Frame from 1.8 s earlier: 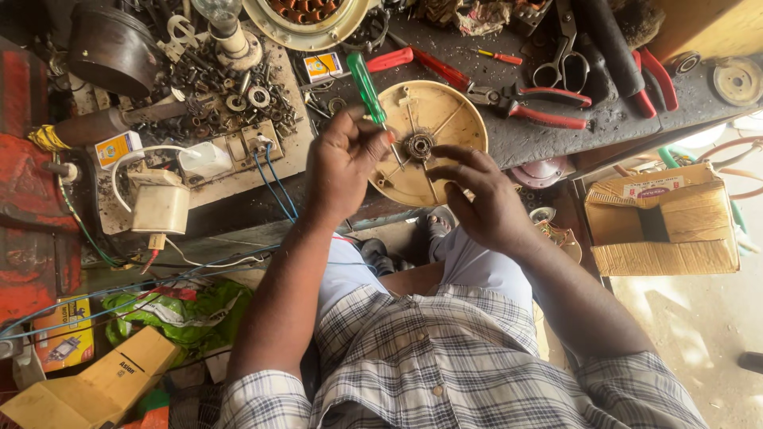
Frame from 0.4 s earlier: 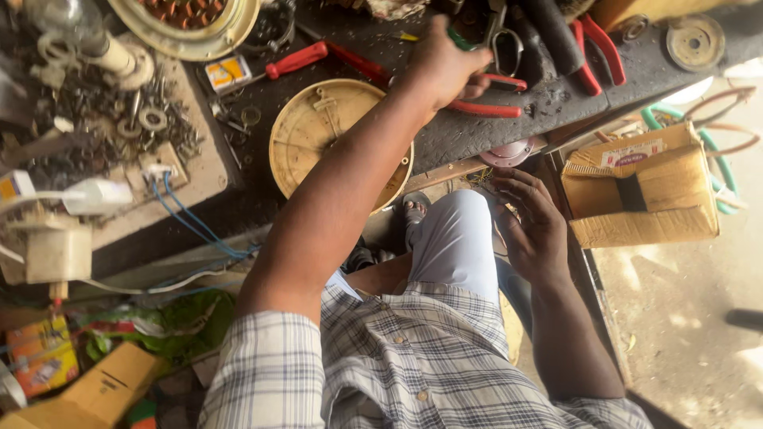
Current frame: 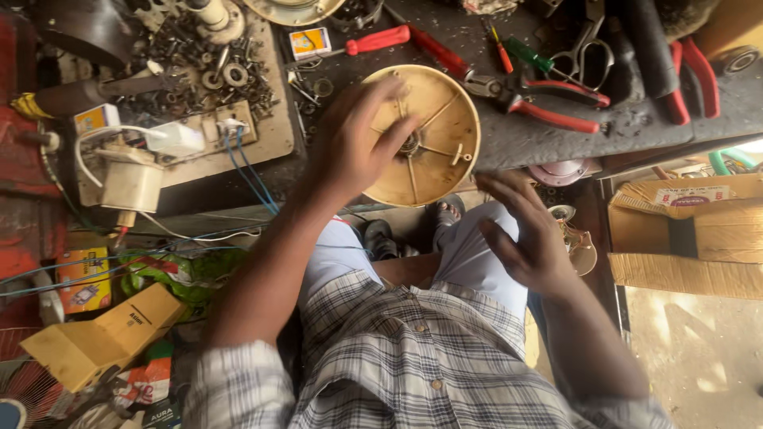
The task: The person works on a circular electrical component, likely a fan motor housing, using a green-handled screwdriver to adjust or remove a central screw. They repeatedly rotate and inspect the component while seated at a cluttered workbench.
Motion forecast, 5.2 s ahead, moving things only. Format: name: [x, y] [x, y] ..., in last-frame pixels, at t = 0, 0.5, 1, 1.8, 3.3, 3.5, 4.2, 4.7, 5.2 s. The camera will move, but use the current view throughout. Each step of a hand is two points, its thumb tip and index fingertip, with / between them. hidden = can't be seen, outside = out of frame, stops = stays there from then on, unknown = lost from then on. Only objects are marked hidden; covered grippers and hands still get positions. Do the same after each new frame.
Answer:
dark round grease tin: [79, 26] [79, 26] [79, 26] [79, 26] [79, 26] [79, 26] [79, 26] [79, 26] outside
left hand: [414, 119]/[398, 78] [407, 210]/[380, 134] [416, 208]/[390, 132] [417, 204]/[391, 130] [403, 197]/[379, 128] [397, 196]/[372, 129] [419, 146]/[405, 94] [350, 78]/[321, 28] [154, 36]/outside
right hand: [485, 224]/[483, 181] [435, 162]/[425, 126] [419, 196]/[442, 125] [443, 205]/[448, 133] [454, 133]/[453, 115] [478, 140]/[485, 92] [457, 165]/[476, 113] [450, 185]/[450, 122] [468, 156]/[497, 81]

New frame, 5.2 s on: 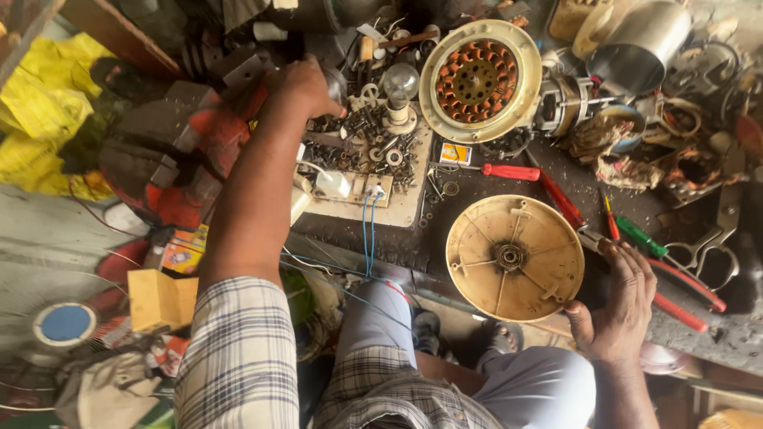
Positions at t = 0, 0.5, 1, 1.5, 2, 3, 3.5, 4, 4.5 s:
dark round grease tin: [327, 83] [397, 197] [467, 270] [474, 289] [473, 291] [482, 293] [365, 95] hidden hidden
left hand: [349, 119]/[308, 52] [399, 232]/[377, 143] [461, 272]/[490, 231] [463, 273]/[504, 247] [469, 277]/[504, 250] [473, 272]/[514, 253] [379, 118]/[358, 86] [388, 123]/[370, 100] [476, 324]/[484, 262]
right hand: [563, 301]/[611, 248] [590, 289]/[664, 259] [570, 349]/[560, 302] [544, 313]/[512, 270] [534, 318]/[516, 287] [526, 329]/[511, 303] [572, 365]/[576, 327] [534, 305]/[544, 259] [520, 327]/[531, 252]

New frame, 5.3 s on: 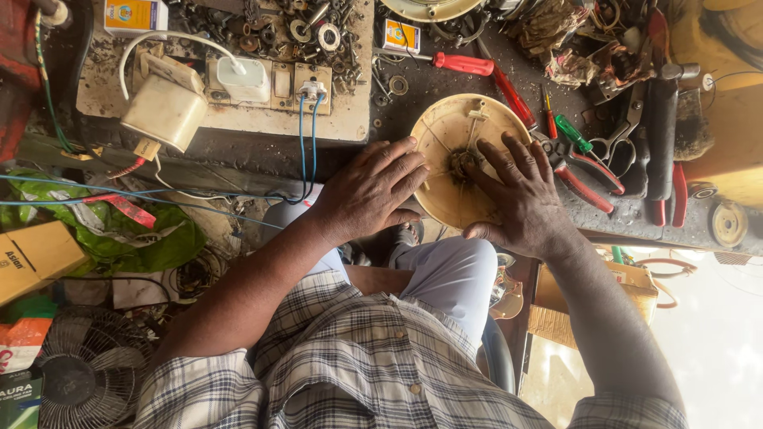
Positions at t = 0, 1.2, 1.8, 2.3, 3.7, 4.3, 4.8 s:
right hand: [461, 236]/[469, 163] [464, 222]/[477, 154] [478, 212]/[480, 167] [458, 228]/[489, 159] [458, 227]/[476, 167] [466, 221]/[480, 163] [462, 220]/[489, 156]

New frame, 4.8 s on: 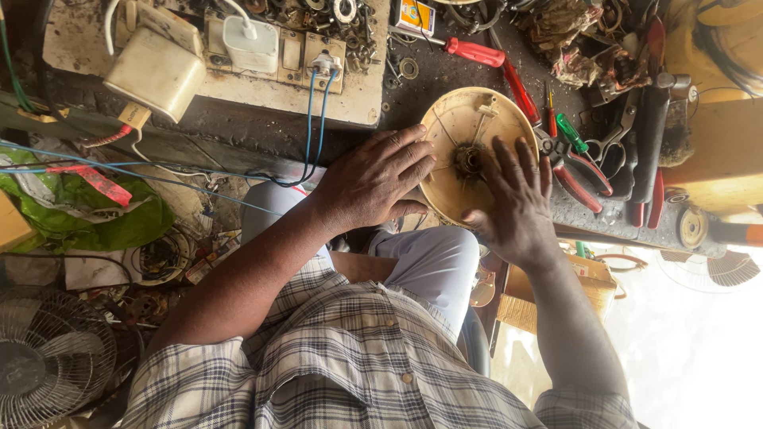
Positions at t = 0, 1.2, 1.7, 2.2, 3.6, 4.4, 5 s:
left hand: [428, 216]/[430, 156] [432, 198]/[434, 151] [437, 203]/[432, 150] [434, 199]/[430, 149] [414, 198]/[415, 174] [427, 208]/[418, 193] [412, 198]/[421, 181]
right hand: [461, 211]/[490, 148] [469, 213]/[482, 158] [464, 208]/[477, 154] [460, 212]/[475, 158] [467, 196]/[476, 162] [474, 191]/[475, 162] [472, 198]/[475, 165]

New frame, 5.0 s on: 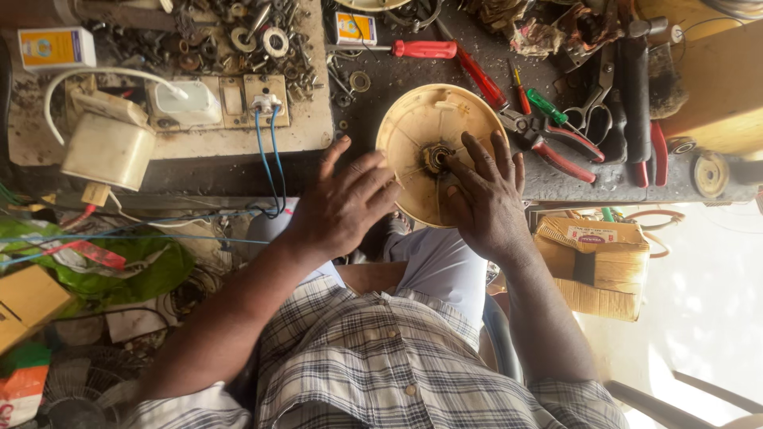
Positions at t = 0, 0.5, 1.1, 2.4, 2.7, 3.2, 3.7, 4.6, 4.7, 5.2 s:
left hand: [392, 205]/[396, 187] [405, 217]/[403, 181] [410, 225]/[409, 184] [434, 232]/[415, 183] [391, 205]/[378, 181] [400, 227]/[394, 180] [427, 235]/[413, 187] [386, 202]/[384, 174] [391, 203]/[383, 175] [411, 212]/[402, 164]
right hand: [454, 193]/[452, 158] [450, 193]/[446, 153] [447, 198]/[446, 153] [449, 193]/[442, 153] [448, 192]/[443, 155] [452, 193]/[446, 156] [447, 195]/[442, 154] [442, 189]/[442, 152] [441, 186]/[441, 152] [435, 170]/[434, 132]

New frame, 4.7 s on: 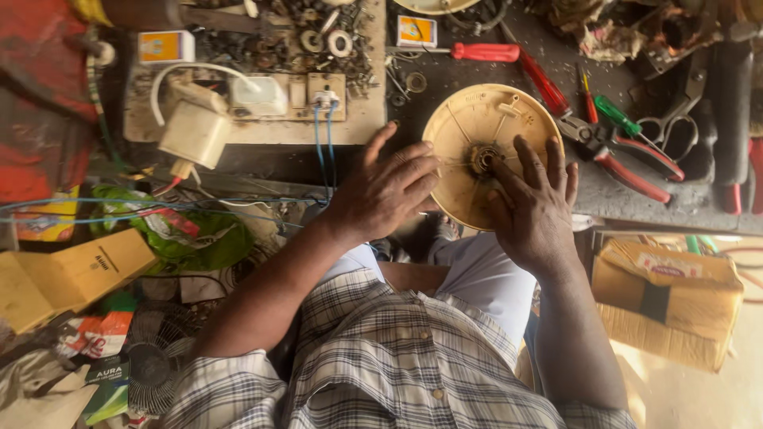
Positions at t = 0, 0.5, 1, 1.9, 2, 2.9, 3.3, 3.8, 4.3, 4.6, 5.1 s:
round cream fan motor cover with central bearing: [491, 157] [486, 150] [481, 130] [486, 137] [486, 137] [486, 137] [488, 137] [491, 135] [499, 140] stops
left hand: [438, 207]/[433, 178] [457, 217]/[452, 168] [466, 206]/[446, 167] [450, 195]/[444, 141] [456, 199]/[446, 149] [447, 169]/[450, 141] [446, 160]/[453, 137] [463, 215]/[451, 148] [442, 175]/[444, 139] [439, 175]/[442, 147] [437, 177]/[440, 148]
right hand: [492, 194]/[495, 160] [487, 177]/[491, 139] [476, 161]/[483, 118] [485, 170]/[490, 128] [486, 170]/[490, 128] [489, 172]/[488, 139] [484, 159]/[485, 119] [458, 182]/[493, 127] [509, 163]/[522, 110] [496, 180]/[517, 120] [499, 186]/[505, 137]

